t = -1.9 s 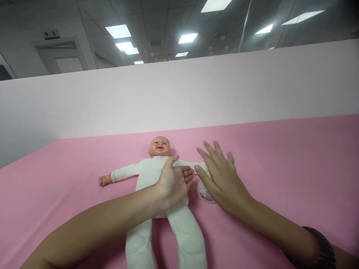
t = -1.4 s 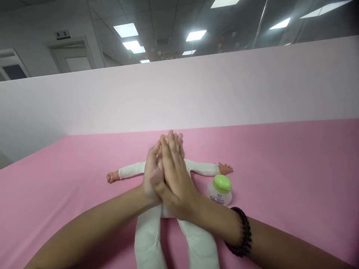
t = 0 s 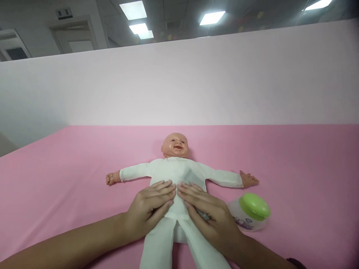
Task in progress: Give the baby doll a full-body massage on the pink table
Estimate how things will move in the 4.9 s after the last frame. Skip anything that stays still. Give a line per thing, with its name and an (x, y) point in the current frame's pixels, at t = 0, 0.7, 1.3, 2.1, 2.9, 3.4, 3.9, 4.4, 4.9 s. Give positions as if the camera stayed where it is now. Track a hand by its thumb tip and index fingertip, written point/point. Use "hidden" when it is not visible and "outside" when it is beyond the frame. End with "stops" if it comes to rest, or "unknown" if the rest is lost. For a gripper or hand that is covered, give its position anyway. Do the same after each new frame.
clear jar with green lid: (249, 212) (249, 212) (249, 212) (249, 212) (249, 212) (310, 220) (330, 227) (327, 224) (327, 224)
left hand: (168, 203)/(180, 189) (170, 200)/(181, 181) (172, 202)/(176, 175) (169, 193)/(165, 168) (172, 199)/(177, 173) (131, 177)/(135, 164) (128, 162)/(127, 157) (158, 174)/(165, 170) (140, 157)/(139, 153)
right hand: (189, 202)/(175, 187) (187, 201)/(174, 180) (185, 201)/(175, 178) (188, 192)/(187, 170) (182, 191)/(175, 171) (227, 184)/(220, 169) (233, 167)/(253, 154) (204, 187)/(194, 177) (222, 167)/(228, 155)

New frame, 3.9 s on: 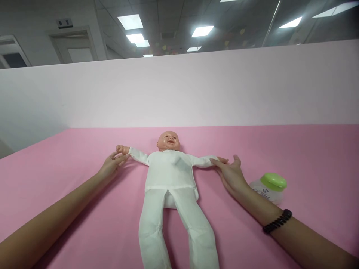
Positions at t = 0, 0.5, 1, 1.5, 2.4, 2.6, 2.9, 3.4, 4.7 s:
left hand: (129, 155)/(128, 152) (154, 164)/(160, 160) (139, 152)/(138, 149) (138, 152)/(138, 151) (147, 160)/(147, 153) (152, 165)/(154, 156) (137, 152)/(138, 151) (145, 155)/(144, 150) (145, 156)/(144, 152)
right hand: (213, 157)/(229, 147) (190, 170)/(181, 162) (204, 156)/(209, 148) (208, 154)/(212, 151) (201, 161)/(202, 152) (195, 169)/(191, 158) (208, 153)/(209, 154) (203, 157)/(205, 150) (202, 161)/(202, 153)

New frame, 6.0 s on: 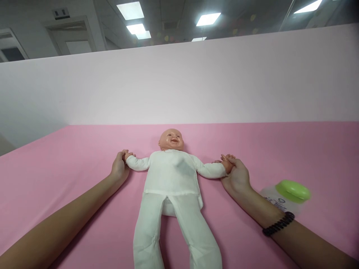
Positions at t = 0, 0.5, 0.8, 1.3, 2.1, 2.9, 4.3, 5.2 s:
right hand: (226, 158)/(228, 158) (225, 158)/(228, 157) (225, 158)/(229, 158) (223, 157)/(227, 158) (226, 158)/(228, 157) (226, 159)/(228, 157) (224, 158)/(227, 157) (219, 158)/(220, 151)

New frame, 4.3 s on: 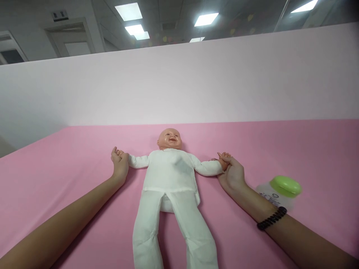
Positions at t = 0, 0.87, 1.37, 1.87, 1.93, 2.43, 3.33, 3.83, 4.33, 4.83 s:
right hand: (221, 156)/(224, 156) (216, 156)/(217, 150) (213, 157)/(216, 150) (214, 156)/(216, 150) (214, 156)/(216, 150) (214, 156)/(216, 149) (222, 154)/(218, 149) (195, 147)/(197, 155) (216, 186)/(214, 189) (195, 142)/(193, 145)

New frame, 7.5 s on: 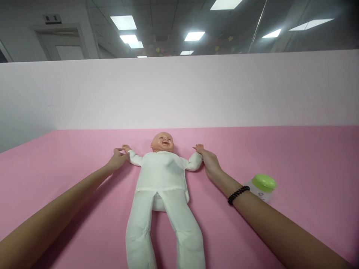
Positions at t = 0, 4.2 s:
baby doll in white bodysuit: (162, 182) (161, 174)
right hand: (197, 150)/(194, 147) (203, 159)/(204, 156)

